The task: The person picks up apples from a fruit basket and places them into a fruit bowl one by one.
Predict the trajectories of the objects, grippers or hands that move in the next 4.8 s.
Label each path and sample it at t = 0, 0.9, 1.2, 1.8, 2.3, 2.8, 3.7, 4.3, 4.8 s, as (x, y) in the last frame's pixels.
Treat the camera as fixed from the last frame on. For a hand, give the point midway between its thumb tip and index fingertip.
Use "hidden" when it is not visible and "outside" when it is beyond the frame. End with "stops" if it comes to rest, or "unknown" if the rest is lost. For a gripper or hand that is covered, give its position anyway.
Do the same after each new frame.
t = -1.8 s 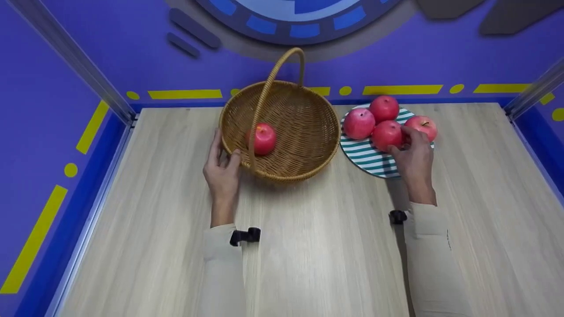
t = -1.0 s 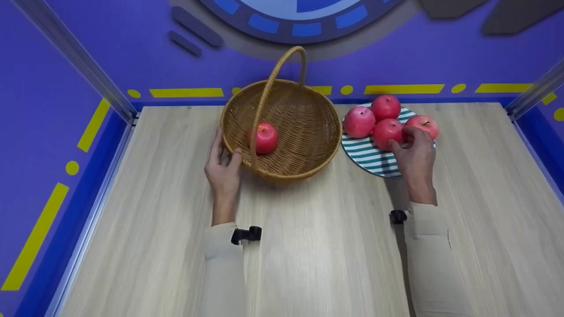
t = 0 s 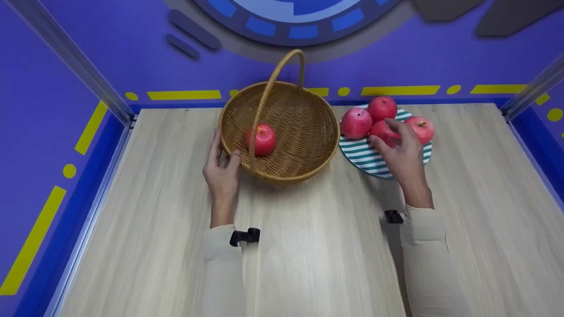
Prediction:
red apple: (261, 140) (261, 140) (261, 140) (261, 140) (261, 140) (261, 140) (263, 140) (266, 144) (271, 146)
right hand: (380, 134) (332, 132) (315, 130) (295, 131) (283, 131) (272, 132) (266, 139) (266, 142) (270, 143)

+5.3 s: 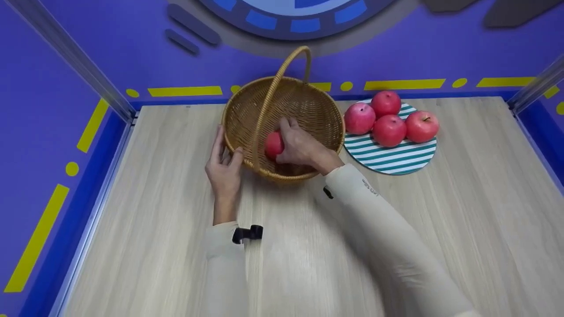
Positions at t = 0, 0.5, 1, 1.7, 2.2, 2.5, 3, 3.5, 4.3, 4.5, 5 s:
red apple: (278, 145) (288, 147) (288, 142) (300, 127) (324, 125) (337, 124) (355, 124) (374, 129) (392, 144) (394, 147) (393, 152)
right hand: (280, 147) (291, 150) (289, 144) (306, 130) (333, 129) (347, 130) (363, 127) (380, 132) (399, 148) (401, 150) (400, 157)

